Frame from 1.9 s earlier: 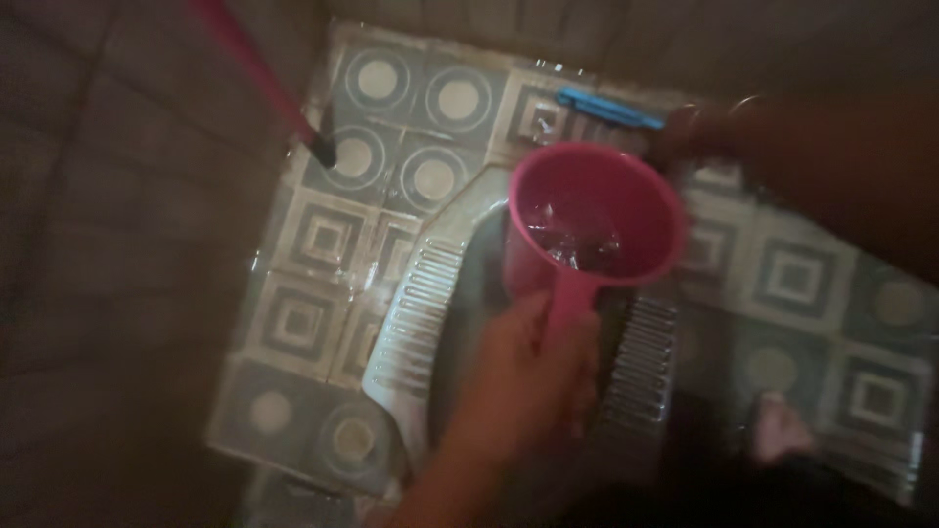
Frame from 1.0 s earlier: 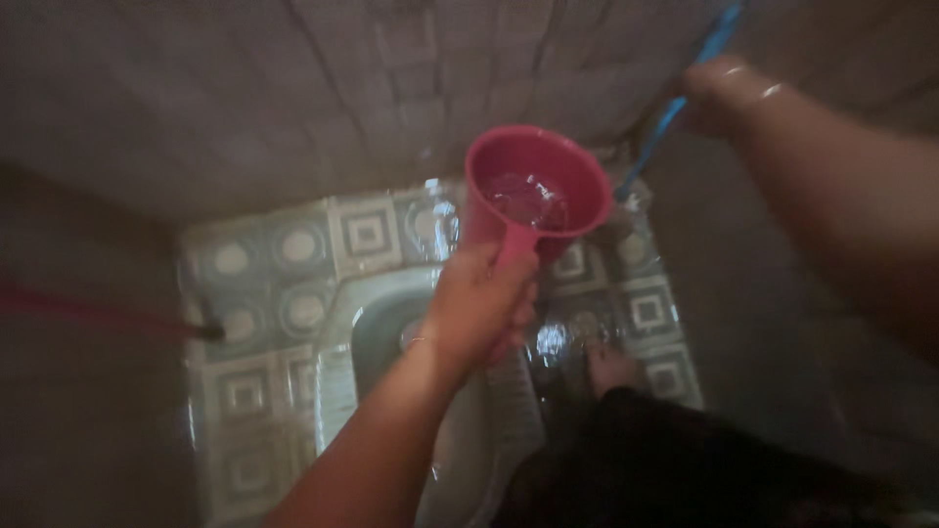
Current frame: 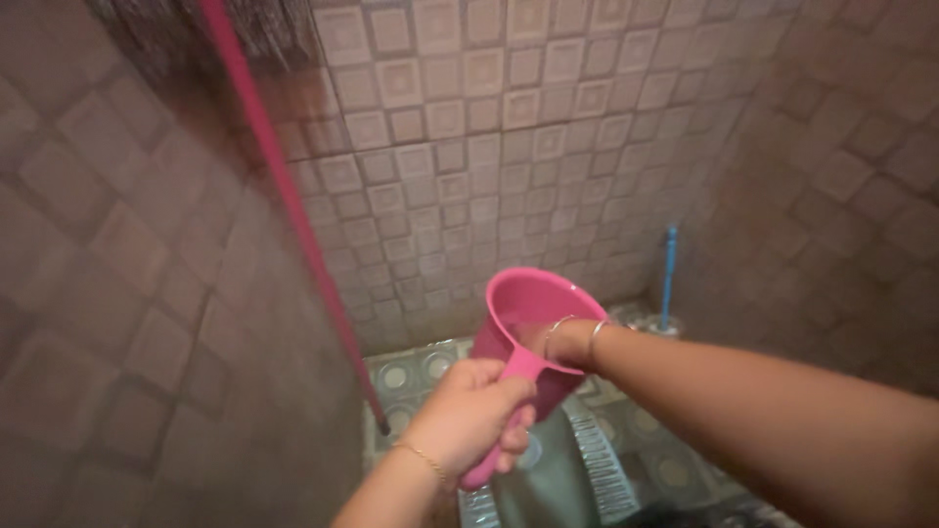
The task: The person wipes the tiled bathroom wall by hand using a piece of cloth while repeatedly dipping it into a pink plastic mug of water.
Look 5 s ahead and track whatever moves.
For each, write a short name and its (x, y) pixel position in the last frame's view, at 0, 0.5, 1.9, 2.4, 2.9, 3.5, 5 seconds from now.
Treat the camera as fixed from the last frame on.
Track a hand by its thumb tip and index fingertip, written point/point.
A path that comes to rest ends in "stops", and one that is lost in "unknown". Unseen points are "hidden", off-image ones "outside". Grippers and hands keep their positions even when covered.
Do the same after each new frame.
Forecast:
pink plastic mug: (537, 331) (595, 372) outside (858, 341) (482, 318) (471, 259) (398, 297)
small dark cloth: hidden (620, 302) outside (875, 337) (398, 178) (475, 111) (358, 178)
left hand: (530, 386)/(526, 404) (580, 425)/(575, 453) outside (915, 415)/(923, 439) (380, 312)/(394, 314) (231, 310)/(251, 313) (392, 290)/(412, 260)
right hand: (518, 383)/(512, 373) (630, 322)/(635, 333) (932, 379)/(926, 403) (825, 308)/(834, 313) (469, 225)/(458, 146) (481, 174)/(499, 141) (342, 235)/(405, 174)

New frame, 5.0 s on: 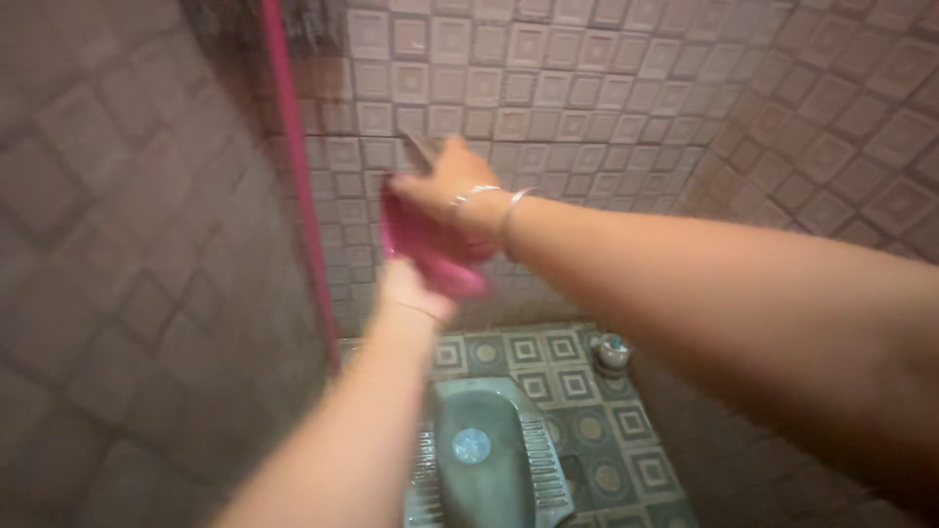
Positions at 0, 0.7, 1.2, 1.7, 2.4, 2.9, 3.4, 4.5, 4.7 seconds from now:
pink plastic mug: (428, 242) (659, 328) (806, 514) outside outside outside (864, 527) (892, 455) (880, 446)
small dark cloth: (420, 151) (731, 219) (889, 434) outside outside outside (916, 404) (778, 436) (777, 429)
left hand: (422, 243)/(438, 225) (639, 309)/(657, 329) (792, 520)/outside outside outside outside outside (846, 487)/(811, 487) (841, 478)/(808, 481)
right hand: (406, 184)/(447, 154) (710, 243)/(736, 235) (878, 468)/(906, 433) (930, 458)/outside outside outside outside (768, 452)/(749, 438) (763, 424)/(757, 406)

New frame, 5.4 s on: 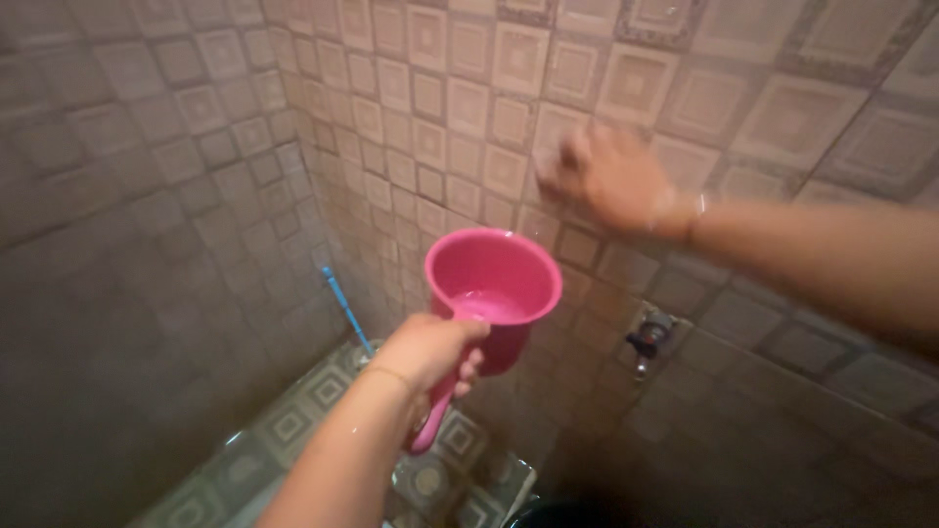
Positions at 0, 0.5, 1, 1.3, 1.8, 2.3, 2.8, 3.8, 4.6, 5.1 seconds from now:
pink plastic mug: (491, 290) (497, 284) (517, 276) (517, 266) (552, 249) (776, 349) (836, 389) (711, 379) (819, 415) (937, 431)
small dark cloth: (558, 176) (562, 63) (643, 60) (643, 160) (753, 162) (748, 353) (861, 227) (733, 148) outside (871, 430)
left hand: (483, 325)/(481, 338) (490, 322)/(488, 334) (511, 315)/(508, 328) (505, 306)/(503, 319) (535, 294)/(530, 308) (763, 397)/(748, 395) (810, 433)/(791, 441) (696, 427)/(682, 437) (790, 454)/(773, 462) (913, 481)/(890, 475)
right hand: (583, 183)/(544, 157) (580, 94)/(548, 69) (660, 121)/(617, 80) (670, 182)/(620, 156) (765, 207)/(728, 174) (787, 375)/(724, 311) (869, 290)/(829, 236) (751, 206)/(712, 172) outside (928, 470)/(871, 399)

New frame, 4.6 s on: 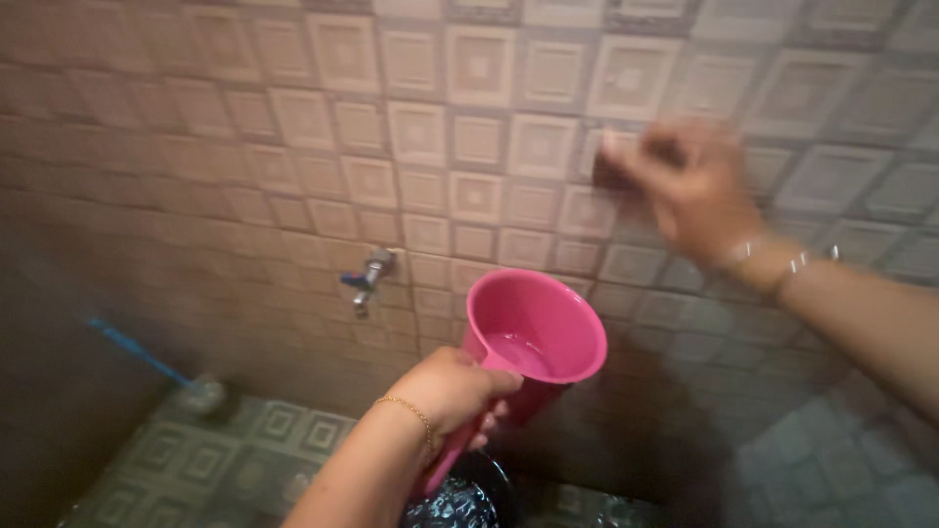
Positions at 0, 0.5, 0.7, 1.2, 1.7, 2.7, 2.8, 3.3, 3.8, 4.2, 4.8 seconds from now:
pink plastic mug: (531, 339) (599, 324) (661, 329) (681, 321) (596, 313) (587, 320) (597, 332) (674, 343) (627, 343) (632, 336) (700, 318)
small dark cloth: (628, 164) (585, 331) (598, 326) (626, 315) (670, 147) (656, 242) (666, 265) (642, 342) (683, 253) (692, 261) hidden
left hand: (515, 381)/(506, 392) (587, 371)/(579, 371) (635, 374)/(620, 361) (657, 376)/(644, 363) (579, 358)/(566, 362) (566, 364)/(557, 371) (576, 374)/(570, 370) (636, 395)/(623, 372) (597, 386)/(590, 385) (604, 378)/(597, 377) (694, 377)/(667, 329)
right hand: (634, 206)/(598, 178) (620, 350)/(583, 306) (613, 367)/(590, 340) (621, 360)/(607, 330) (694, 171)/(679, 157) (669, 253)/(629, 208) (670, 298)/(637, 242) (650, 368)/(618, 315) (695, 242)/(652, 235) (712, 258)/(670, 233) (668, 368)/(672, 355)

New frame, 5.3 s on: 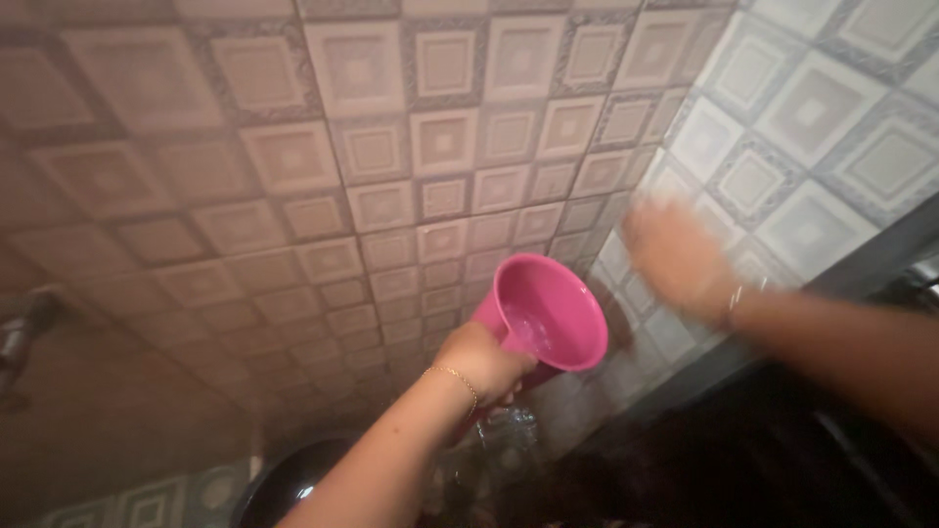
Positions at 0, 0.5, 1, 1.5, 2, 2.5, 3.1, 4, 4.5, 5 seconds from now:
pink plastic mug: (540, 320) (544, 311) (556, 311) (556, 319) (613, 318) (560, 317) (501, 343) (486, 333) (458, 323) (434, 320)
small dark cloth: hidden hidden (688, 342) (705, 337) (644, 283) (563, 209) (511, 142) (475, 66) (466, 146) (455, 178)
left hand: (531, 361)/(528, 343) (532, 351)/(526, 349) (540, 350)/(531, 357) (541, 360)/(541, 333) (590, 366)/(572, 324) (544, 367)/(542, 344) (486, 390)/(484, 386) (471, 376)/(459, 393) (446, 367)/(436, 379) (419, 371)/(409, 384)
right hand: (636, 260)/(636, 249) (667, 336)/(661, 315) (697, 346)/(689, 324) (708, 352)/(685, 324) (590, 350)/(584, 331) (567, 246)/(536, 198) (558, 190)/(508, 183) (499, 129)/(475, 99) (497, 156)/(451, 142) (475, 165)/(422, 158)

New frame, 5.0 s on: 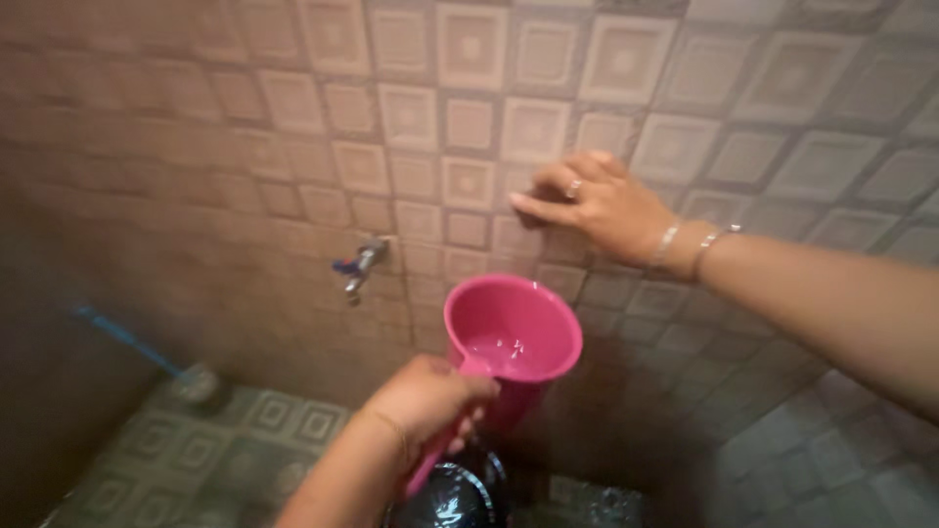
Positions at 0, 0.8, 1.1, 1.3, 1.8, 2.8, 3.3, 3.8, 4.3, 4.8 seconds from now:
pink plastic mug: (511, 340) (474, 321) (517, 316) (602, 320) (567, 319) (427, 356) (431, 341) (584, 340) (615, 375) (600, 371)
small dark cloth: (540, 207) (465, 178) (502, 317) (563, 320) (578, 97) (440, 245) (502, 263) (554, 339) (672, 186) (662, 284)
left hand: (491, 386)/(481, 397) (456, 372)/(443, 378) (500, 373)/(490, 375) (563, 368)/(552, 368) (540, 368)/(527, 375) (407, 408)/(396, 415) (413, 392)/(403, 400) (553, 399)/(544, 379) (582, 421)/(579, 402) (575, 418)/(571, 410)
right hand: (561, 195)/(509, 189) (484, 196)/(460, 162) (518, 340)/(484, 297) (549, 345)/(534, 328) (601, 166)/(577, 92) (456, 261)/(419, 239) (522, 264)/(470, 241) (537, 366)/(526, 349) (685, 221)/(660, 195) (703, 291)/(651, 282)

